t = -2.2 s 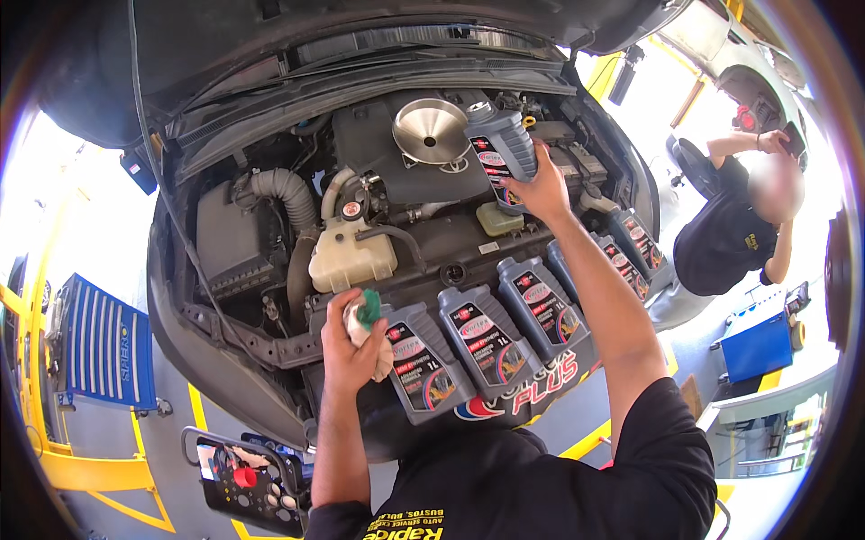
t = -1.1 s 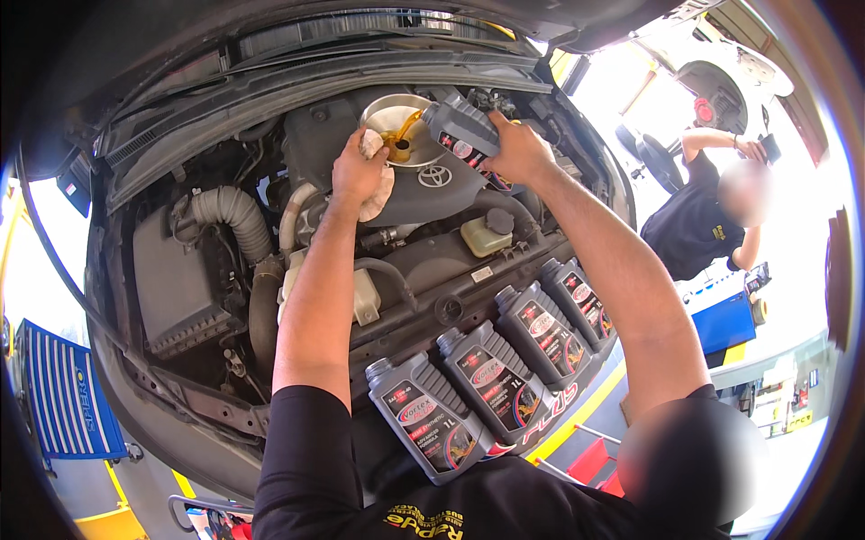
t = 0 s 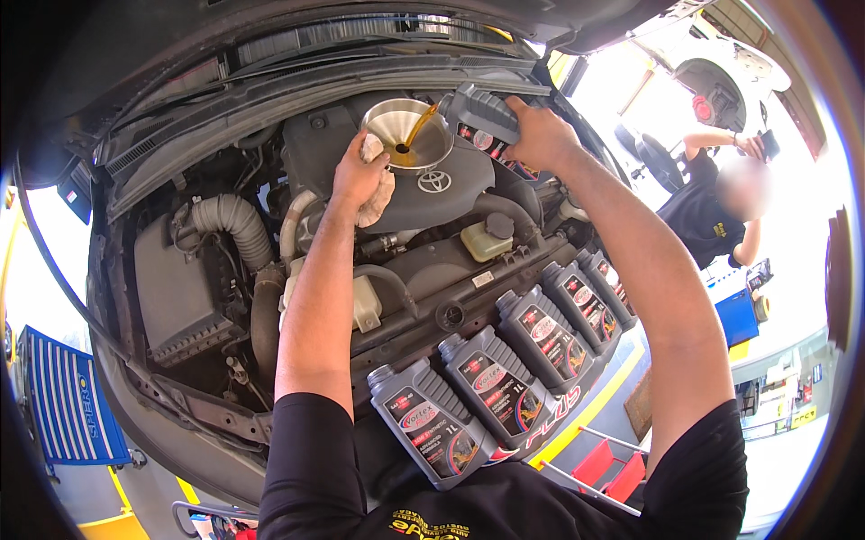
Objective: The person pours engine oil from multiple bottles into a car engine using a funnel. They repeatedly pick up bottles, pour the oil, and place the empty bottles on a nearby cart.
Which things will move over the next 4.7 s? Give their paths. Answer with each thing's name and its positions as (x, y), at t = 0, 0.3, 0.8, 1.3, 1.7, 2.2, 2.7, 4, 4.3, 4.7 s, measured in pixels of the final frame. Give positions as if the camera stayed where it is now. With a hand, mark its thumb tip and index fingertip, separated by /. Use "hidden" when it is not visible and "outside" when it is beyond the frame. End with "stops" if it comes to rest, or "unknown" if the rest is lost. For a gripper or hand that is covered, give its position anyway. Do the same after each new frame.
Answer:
grey 1L oil bottle: (489, 127) (492, 125) (491, 116) (492, 111) (491, 107) (489, 103) (486, 97) (479, 87) (473, 85) (468, 81)
right hand: (510, 159)/(510, 102) (516, 152)/(512, 100) (512, 145)/(512, 92) (517, 139)/(510, 85) (517, 136)/(508, 81) (518, 132)/(505, 78) (525, 118)/(498, 73) (520, 103)/(504, 73) stops

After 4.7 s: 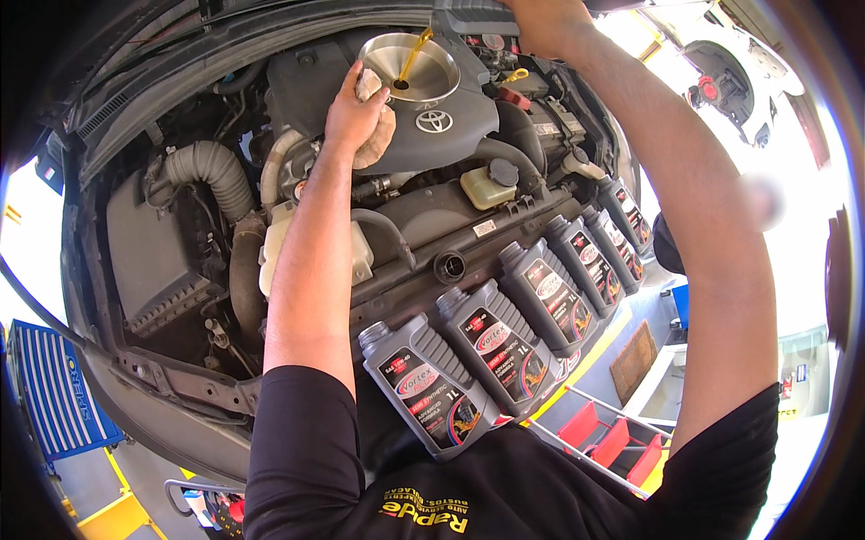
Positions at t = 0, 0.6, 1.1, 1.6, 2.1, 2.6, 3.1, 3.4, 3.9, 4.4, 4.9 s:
grey 1L oil bottle: (478, 16) (468, 14) (451, 16) (448, 13) (441, 12) (436, 13) (439, 16) (436, 15) (437, 25) (443, 25) (432, 21)
right hand: (531, 41)/(519, 14) (515, 29)/(499, 2) (497, 13)/(484, 2) (490, 15)/outside (483, 7)/outside (469, 9)/outside (476, 15)/outside (471, 13)/outside (465, 24)/(437, 10) (484, 29)/(448, 8) (477, 21)/(436, 2)

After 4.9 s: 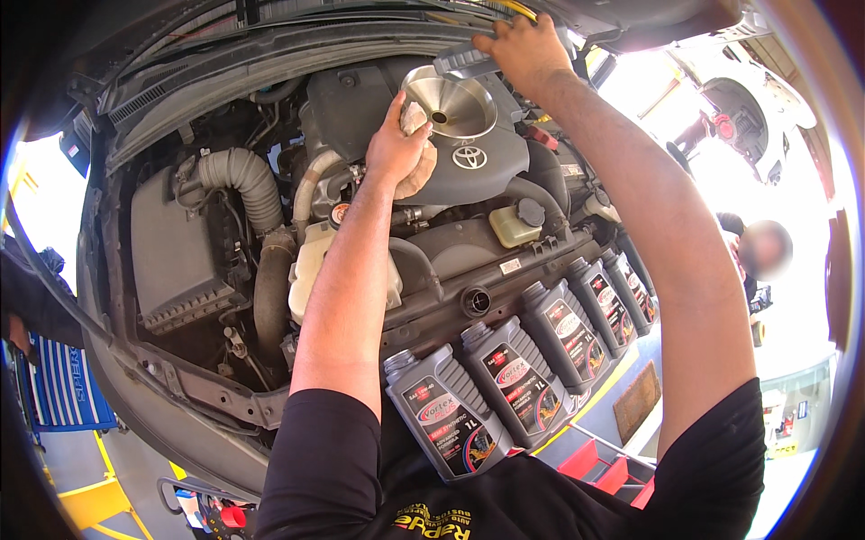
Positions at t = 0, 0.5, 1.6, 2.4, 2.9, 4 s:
grey 1L oil bottle: (478, 58) (520, 109) outside outside (207, 525) outside
white and green rag: (418, 151) (424, 158) outside outside (243, 522) (302, 518)
left hand: (428, 125)/(399, 93) (438, 144)/(410, 104) outside outside (217, 515)/(218, 538) (305, 520)/(254, 518)
right hand: (521, 62)/(484, 39) (537, 131)/(535, 81) outside/(314, 512) (435, 533)/(395, 525) (464, 498)/(435, 481) (412, 439)/(427, 367)

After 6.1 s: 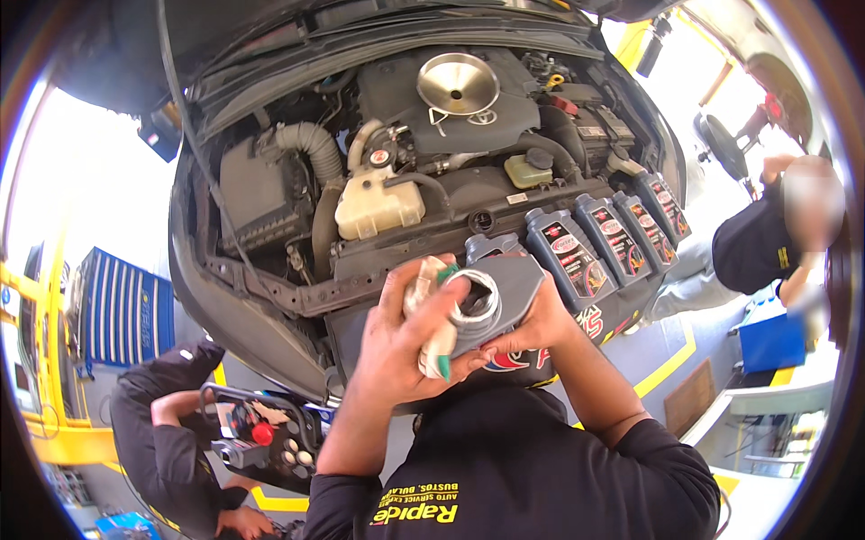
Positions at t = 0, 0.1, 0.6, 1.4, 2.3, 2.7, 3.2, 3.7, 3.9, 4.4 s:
grey 1L oil bottle: (497, 304) (514, 297) (548, 133) (509, 76) (514, 69) (541, 82) (541, 76) (534, 79) (531, 81) (507, 77)
white and green rag: (435, 317) (450, 314) (411, 122) (445, 104) (445, 102) (459, 88) (446, 82) (449, 84) (447, 85) (444, 101)
left hand: (485, 350)/(463, 287) (499, 350)/(482, 286) (425, 106)/(389, 80) (442, 82)/(428, 64) (441, 78)/(429, 66) (460, 82)/(445, 70) (450, 86)/(430, 67) (452, 88)/(431, 67) (451, 89)/(430, 68) (443, 83)/(424, 65)
right hand: (481, 358)/(477, 265) (495, 351)/(503, 262) (531, 149)/(563, 106) (507, 87)/(514, 50) (523, 83)/(521, 49) (545, 84)/(541, 48) (548, 79)/(540, 40) (545, 78)/(540, 41) (541, 79)/(536, 42) (508, 83)/(511, 48)

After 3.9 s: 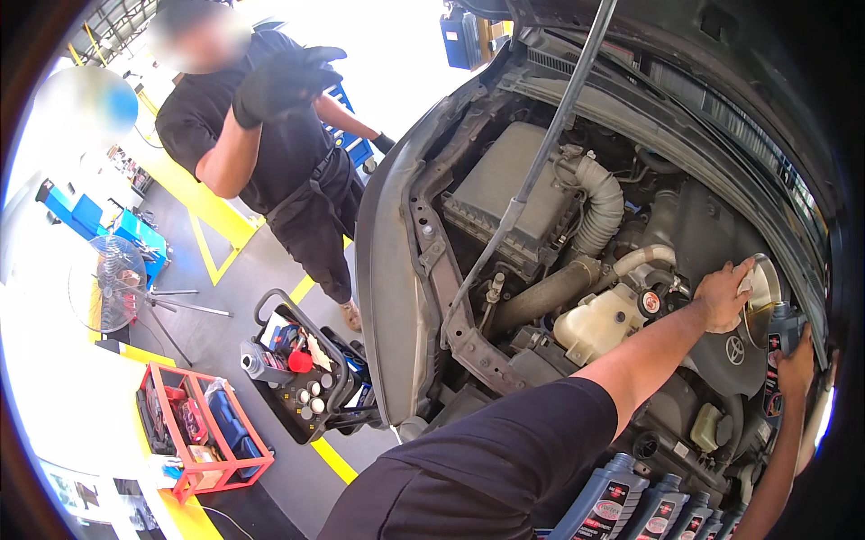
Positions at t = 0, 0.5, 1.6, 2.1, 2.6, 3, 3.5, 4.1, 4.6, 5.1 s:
grey 1L oil bottle: (781, 351) (779, 343) (798, 357) (799, 349) (800, 341) (787, 341) (790, 331) (796, 329) (802, 326) (807, 321)
white and green rag: (743, 290) (729, 301) (752, 302) (754, 285) (761, 294) (730, 303) stops
left hand: (743, 298)/(746, 257) (743, 285)/(745, 249) (744, 321)/(752, 281) (753, 295)/(750, 271) (752, 305)/(754, 271) (743, 286)/(746, 254) stops

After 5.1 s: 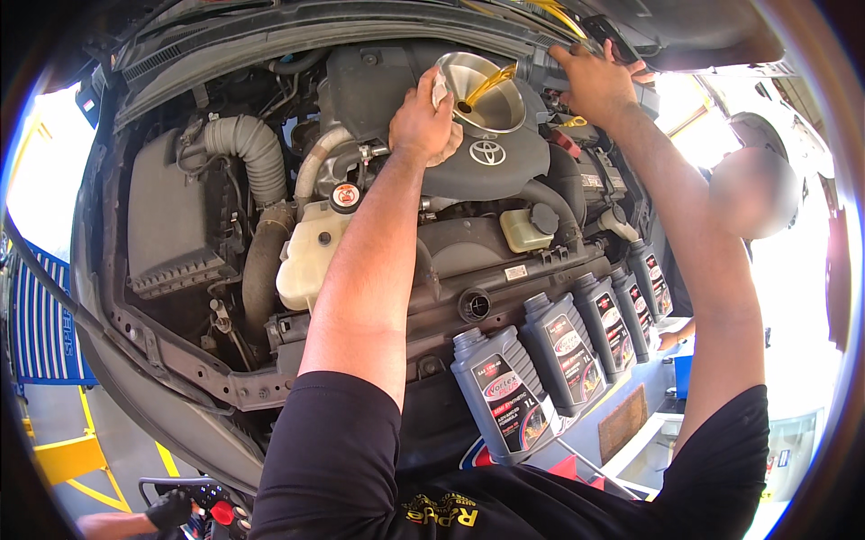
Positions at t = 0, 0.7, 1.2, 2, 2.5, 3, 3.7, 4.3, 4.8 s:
grey 1L oil bottle: (561, 73) (560, 69) (543, 66) (523, 70) (534, 73) (540, 88) (539, 115) (274, 348) outside
white and green rag: (446, 120) (448, 121) (454, 114) (454, 110) (455, 109) (452, 111) (418, 148) (349, 534) outside
left hand: (448, 95)/(434, 70) (449, 95)/(434, 70) (454, 94)/(437, 69) (456, 93)/(439, 69) (456, 97)/(439, 71) (454, 114)/(442, 81) (431, 119)/(383, 85) (339, 526)/(308, 523) outside
right hand: (573, 92)/(555, 53) (564, 86)/(536, 50) (533, 77)/(502, 60) (515, 77)/(494, 70) (525, 83)/(506, 70) (525, 101)/(540, 69) (531, 98)/(568, 86) (332, 375)/(265, 228) outside/(215, 533)

